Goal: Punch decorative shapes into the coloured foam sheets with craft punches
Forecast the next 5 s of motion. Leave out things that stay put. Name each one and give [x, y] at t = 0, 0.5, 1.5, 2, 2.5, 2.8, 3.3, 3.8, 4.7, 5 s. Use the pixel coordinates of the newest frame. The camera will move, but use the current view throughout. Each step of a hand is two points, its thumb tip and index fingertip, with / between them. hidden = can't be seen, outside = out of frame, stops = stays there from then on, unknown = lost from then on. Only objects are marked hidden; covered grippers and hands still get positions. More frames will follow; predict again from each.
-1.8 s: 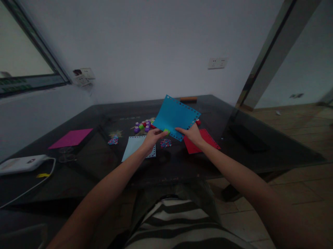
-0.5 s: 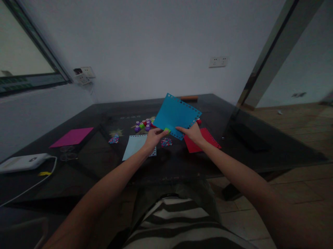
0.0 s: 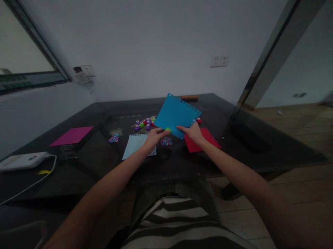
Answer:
bright blue foam sheet: [177, 116] [177, 115] [179, 115] [179, 115] [179, 115] [179, 115] [179, 114] [210, 96] [213, 105] [212, 106]
green craft punch: [168, 130] [168, 132] [163, 136] [161, 131] [160, 133] [160, 132] [161, 132] [171, 130] [193, 123] [196, 124]
left hand: [170, 131]/[170, 132] [171, 133]/[170, 133] [164, 133]/[167, 134] [165, 132]/[165, 133] [164, 134]/[164, 134] [164, 134]/[163, 133] [165, 135]/[165, 133] [173, 133]/[174, 129] [193, 127]/[193, 124] [192, 125]/[194, 120]
right hand: [177, 126]/[180, 117] [177, 126]/[181, 115] [178, 125]/[182, 114] [178, 125]/[182, 114] [178, 125]/[181, 114] [178, 124]/[182, 114] [183, 119]/[182, 115] [214, 101]/[214, 99] [219, 109]/[218, 108] [218, 110]/[219, 108]

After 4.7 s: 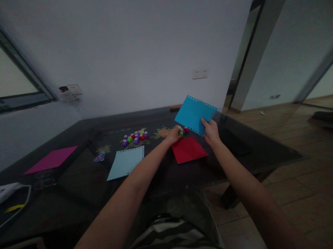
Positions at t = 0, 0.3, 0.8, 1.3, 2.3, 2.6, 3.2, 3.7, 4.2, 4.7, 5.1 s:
bright blue foam sheet: [195, 115] [194, 117] [181, 130] [180, 138] [187, 148] [187, 148] [188, 149] stops
left hand: [181, 136]/[182, 133] [180, 135]/[181, 130] [164, 133]/[167, 137] [168, 143]/[168, 141] [177, 156]/[177, 149] [179, 158]/[178, 149] [179, 158]/[178, 150] stops
right hand: [201, 118]/[200, 117] [199, 119]/[200, 117] [188, 129]/[188, 128] [189, 130]/[189, 128] [191, 137]/[191, 133] [192, 138]/[191, 133] [193, 137]/[192, 133] [194, 140]/[192, 136] stops

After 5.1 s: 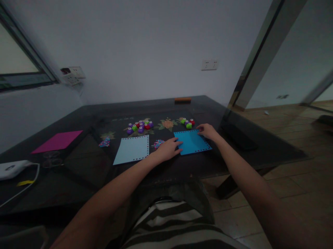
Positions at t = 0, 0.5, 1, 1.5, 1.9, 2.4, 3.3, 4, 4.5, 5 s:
left hand: [182, 150]/[183, 143] [188, 154]/[190, 149] [187, 154]/[191, 151] [187, 154]/[191, 151] [189, 154]/[191, 149] [189, 156]/[191, 147] [188, 154]/[191, 144] [128, 136]/[130, 134] [131, 148]/[132, 137] [132, 147]/[132, 137]
right hand: [199, 134]/[197, 129] [198, 133]/[196, 129] [197, 133]/[195, 130] [197, 133]/[195, 129] [197, 132]/[196, 129] [198, 131]/[197, 129] [198, 131]/[197, 129] [154, 135]/[152, 134] [143, 147]/[145, 137] [144, 146]/[143, 135]

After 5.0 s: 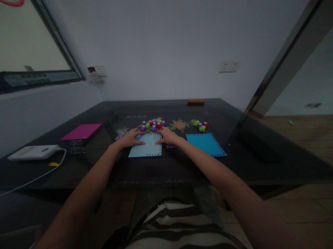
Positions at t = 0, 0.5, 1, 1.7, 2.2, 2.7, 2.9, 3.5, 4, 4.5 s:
pale blue foam sheet: [147, 145] [147, 145] [146, 143] [153, 133] [155, 132] [143, 119] [139, 114] [129, 114] [132, 115] [150, 116]
red craft punch: [160, 126] [160, 126] [160, 126] [160, 126] [160, 126] [160, 126] [160, 126] [159, 124] [161, 126] [170, 125]
left hand: [144, 144]/[146, 134] [145, 144]/[144, 134] [141, 136]/[140, 132] [147, 136]/[148, 133] [151, 142]/[152, 138] unknown
right hand: [156, 144]/[156, 134] [156, 144]/[157, 133] [157, 143]/[157, 133] [163, 124]/[166, 126] [165, 119]/[167, 121] [169, 114]/[167, 120] [166, 119]/[165, 125] [158, 126]/[160, 124] [160, 129]/[163, 127] [166, 129]/[167, 126]

